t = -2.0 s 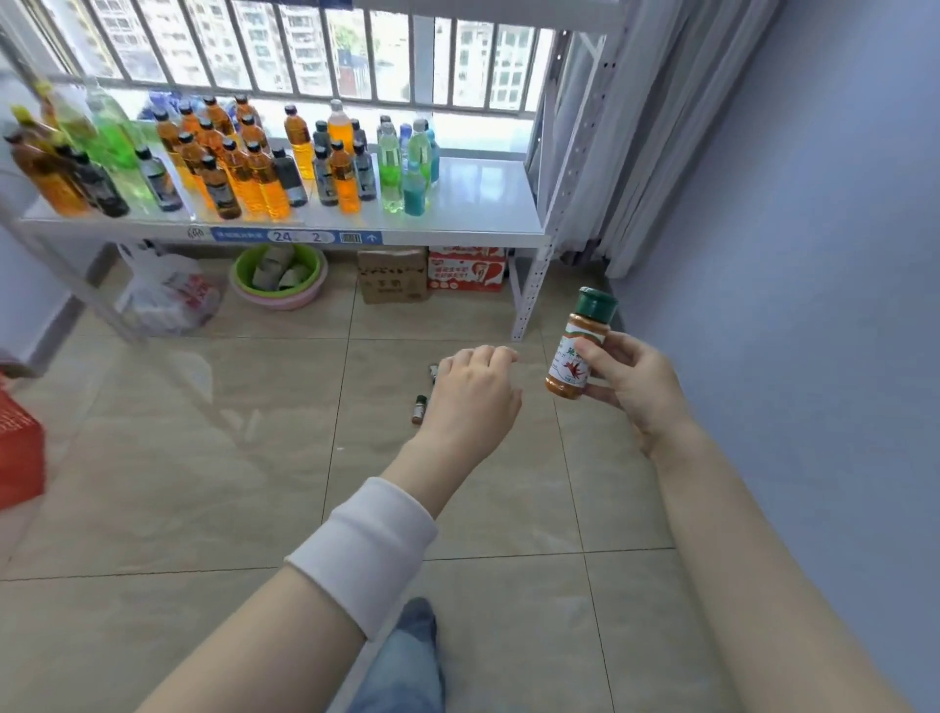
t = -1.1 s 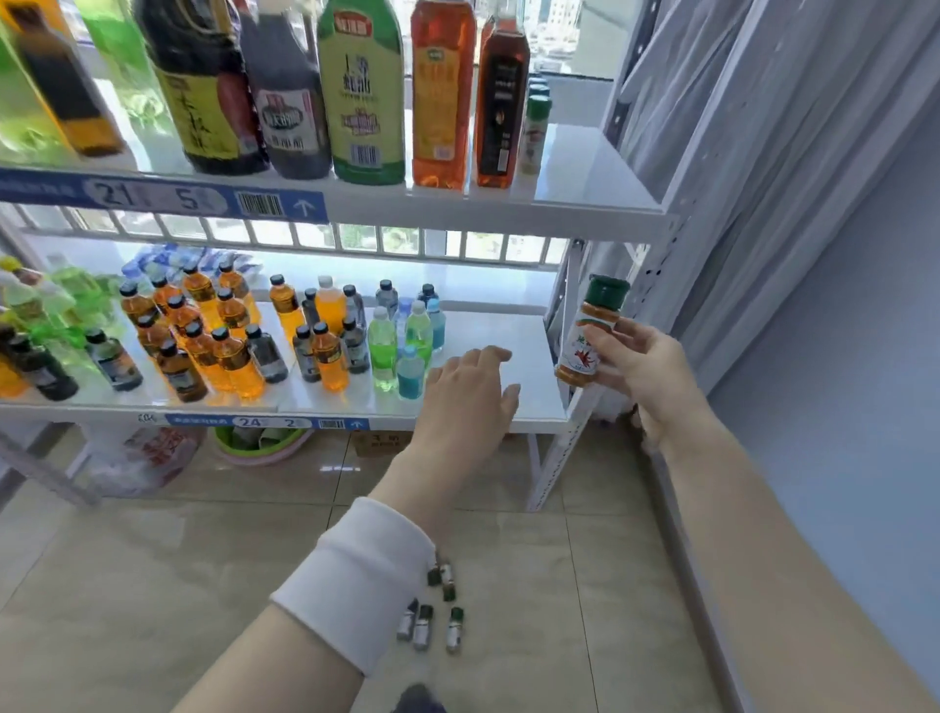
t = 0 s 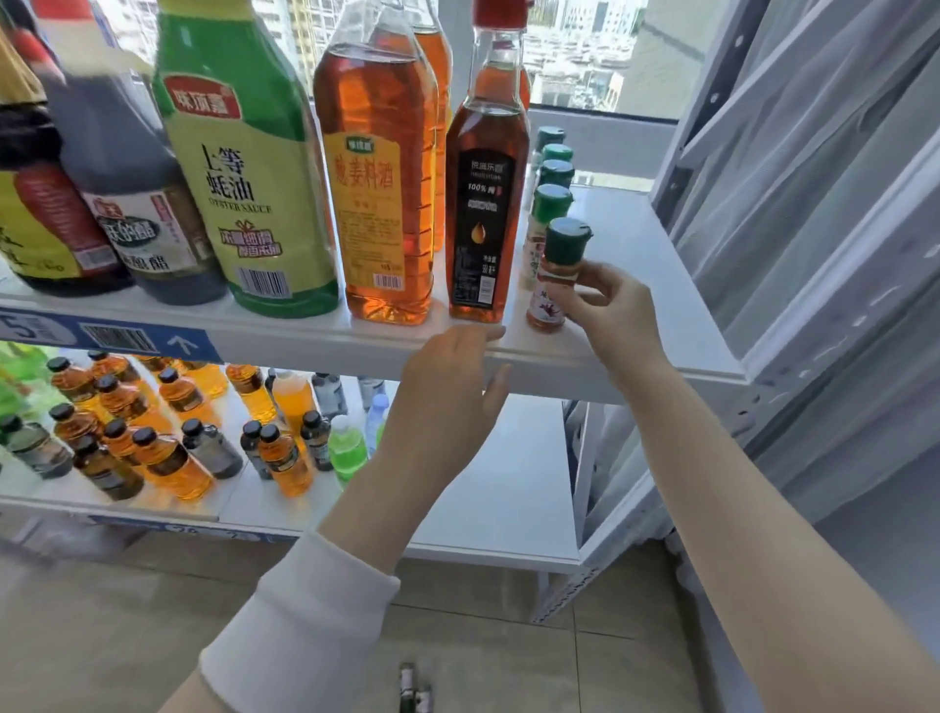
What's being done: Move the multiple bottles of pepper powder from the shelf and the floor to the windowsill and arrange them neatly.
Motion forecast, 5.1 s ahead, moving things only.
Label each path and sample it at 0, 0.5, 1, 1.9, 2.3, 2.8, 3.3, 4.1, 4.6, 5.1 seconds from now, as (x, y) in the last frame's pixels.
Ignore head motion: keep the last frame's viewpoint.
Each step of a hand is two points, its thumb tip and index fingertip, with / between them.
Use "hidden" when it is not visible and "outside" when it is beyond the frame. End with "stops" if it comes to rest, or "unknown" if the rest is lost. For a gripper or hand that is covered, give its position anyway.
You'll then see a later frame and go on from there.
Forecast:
left hand: (502, 362)/(500, 322) (501, 347)/(501, 307) (484, 371)/(483, 330) outside outside outside outside outside outside outside
right hand: (544, 284)/(560, 260) (532, 290)/(550, 260) (554, 316)/(590, 283) outside outside outside outside outside outside outside

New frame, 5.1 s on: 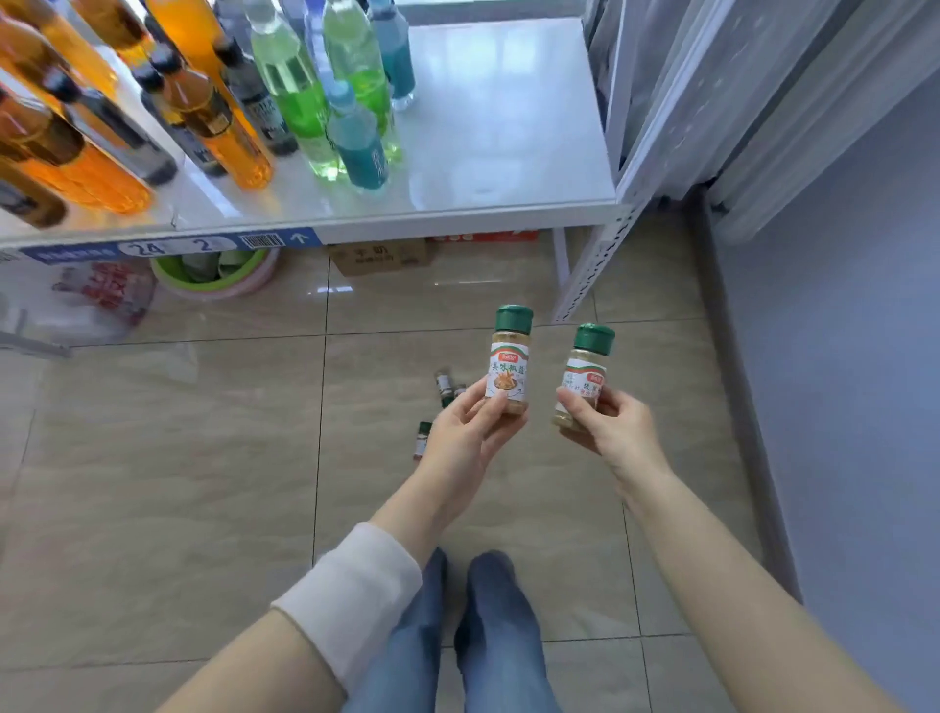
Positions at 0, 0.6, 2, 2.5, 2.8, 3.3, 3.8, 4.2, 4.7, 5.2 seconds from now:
green-capped spice jar with orange picture label: (508, 360) hidden hidden hidden hidden hidden hidden hidden outside hidden
left hand: (502, 392)/(511, 375) outside unknown
right hand: (556, 390)/(562, 388) outside outside unknown

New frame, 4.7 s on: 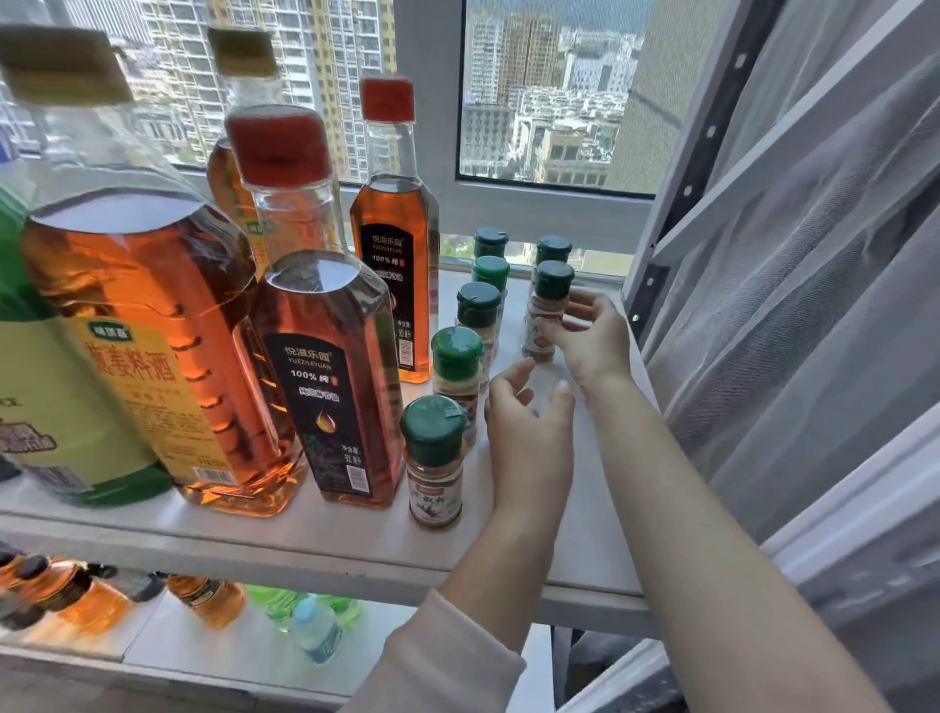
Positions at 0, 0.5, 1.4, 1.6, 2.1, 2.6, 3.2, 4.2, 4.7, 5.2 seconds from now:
left hand: (562, 377)/(531, 350) (582, 401)/(557, 366) outside outside outside outside outside outside outside outside
right hand: (535, 320)/(560, 296) (571, 357)/(613, 330) outside outside outside outside outside outside outside outside

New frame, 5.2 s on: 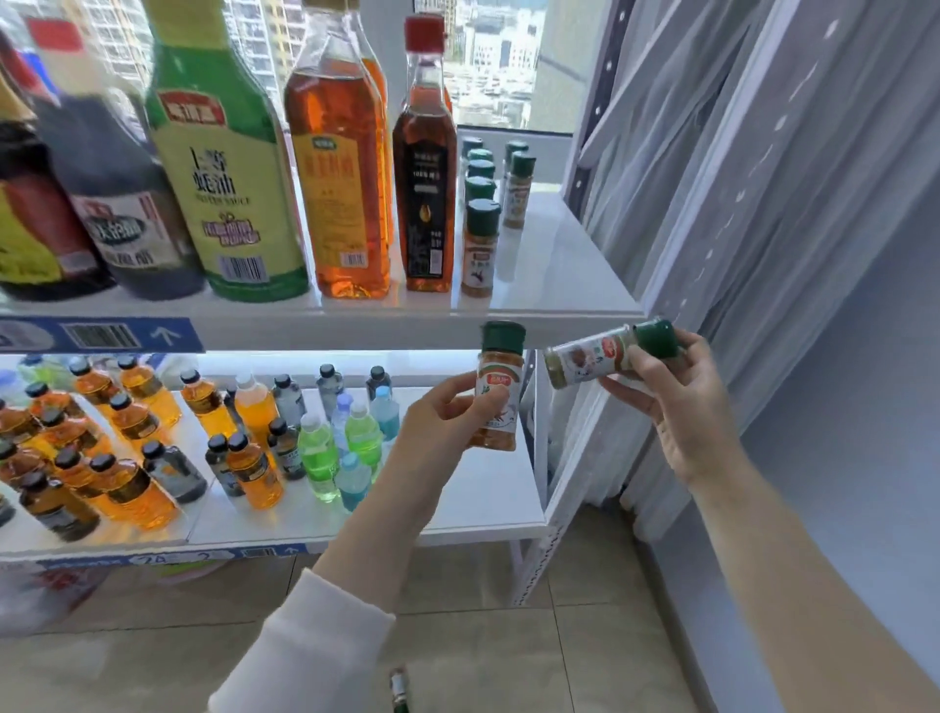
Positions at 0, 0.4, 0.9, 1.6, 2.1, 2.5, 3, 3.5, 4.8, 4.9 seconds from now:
green-capped red chili powder jar: (498, 385) (527, 302) (541, 278) (543, 265) (543, 265) (555, 247) (558, 225) (527, 222) hidden hidden
green-capped spice jar with brown picture label: (609, 353) (584, 214) (533, 190) (527, 190) (529, 186) (547, 148) (547, 148) (547, 148) hidden hidden
left hand: (502, 389)/(500, 377) (531, 298)/(526, 287) (549, 265)/(539, 263) (551, 253)/(545, 253) (551, 255)/(547, 256) (567, 241)/(557, 240) (577, 250)/(541, 238) (567, 262)/(535, 244) (417, 566)/(412, 538) (381, 613)/(376, 587)
right hand: (627, 350)/(645, 328) (595, 214)/(619, 201) (528, 197)/(543, 168) (525, 196)/(534, 167) (521, 206)/(540, 186) (571, 183)/(563, 195) (560, 193)/(567, 183) (524, 204)/(534, 183) (505, 557)/(516, 533) (489, 614)/(500, 593)

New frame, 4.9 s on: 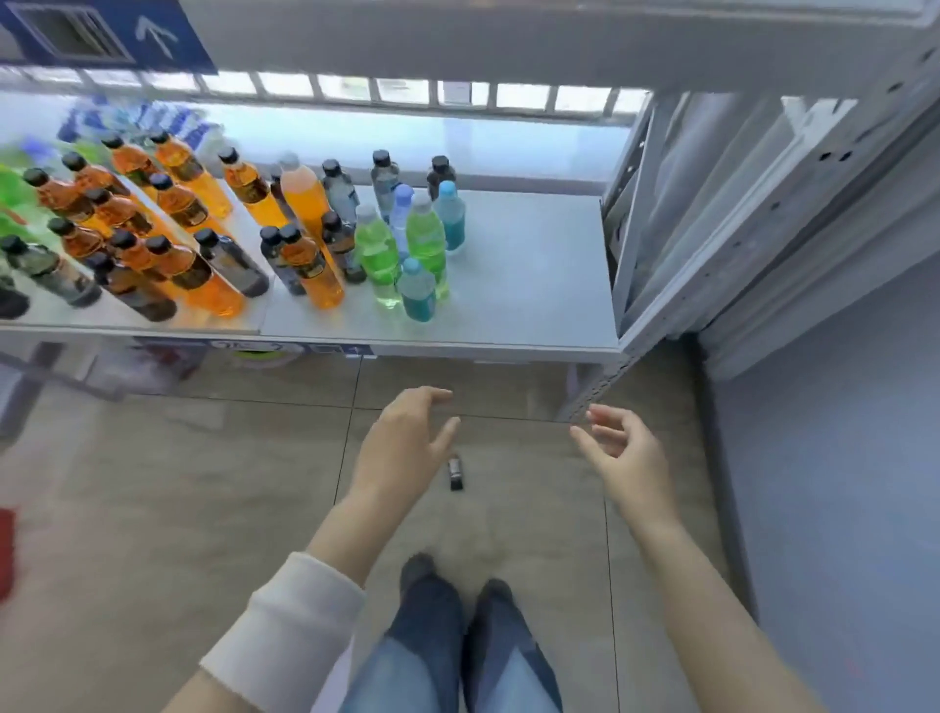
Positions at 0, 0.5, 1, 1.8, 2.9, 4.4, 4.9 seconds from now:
green-capped pale pepper powder jar: (455, 472) (455, 472) (455, 472) (459, 466) (619, 405) outside outside
left hand: (456, 416)/(449, 391) (387, 506)/(385, 496) (415, 491)/(413, 484) (431, 462)/(431, 456) (515, 392)/(518, 376) outside outside
right hand: (571, 430)/(584, 411) (466, 535)/(479, 527) (449, 510)/(462, 506) (456, 472)/(460, 474) (636, 393)/(646, 383) outside outside

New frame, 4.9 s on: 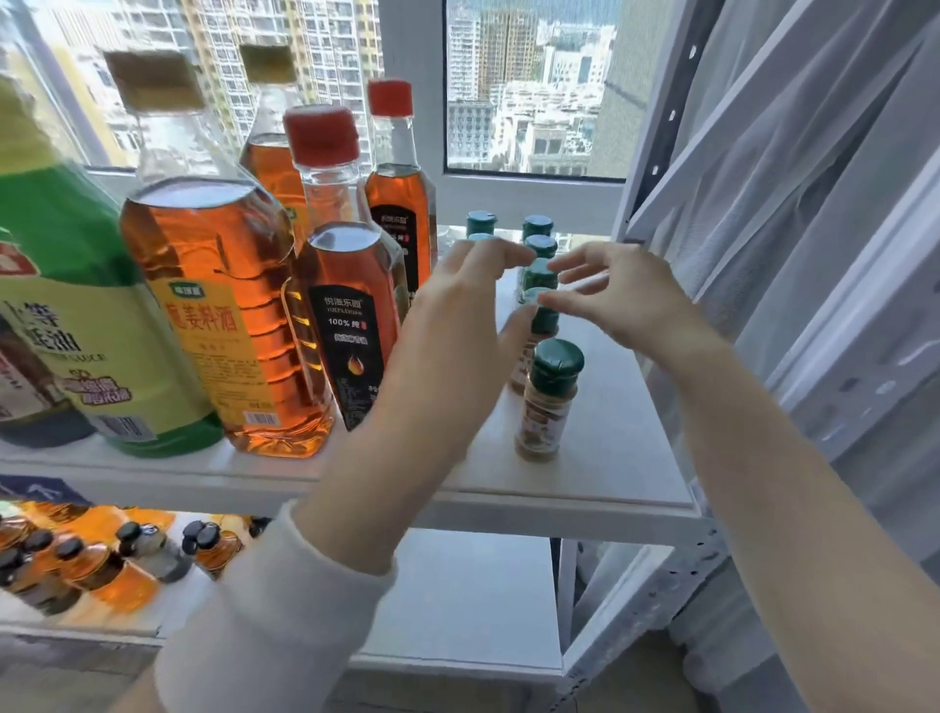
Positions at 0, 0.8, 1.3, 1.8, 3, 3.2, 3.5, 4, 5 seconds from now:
green-capped red chili powder jar: (535, 331) (577, 318) (567, 340) stops
green-capped pale pepper powder jar: (548, 400) (551, 398) (589, 406) stops
left hand: (532, 297)/(530, 247) (588, 384)/(595, 336) (628, 382)/(634, 344) (571, 270)/(550, 242) (541, 259)/(529, 232) (545, 265)/(531, 235) (544, 287)/(531, 255) (515, 298)/(520, 251) (529, 285)/(525, 235)
right hand: (533, 292)/(545, 266) (567, 325)/(572, 288) (593, 265)/(604, 245) (528, 253)/(544, 234) (544, 303)/(559, 278) (546, 319)/(552, 293) (554, 322)/(553, 293) (519, 238)/(538, 221) (533, 227)/(554, 217)

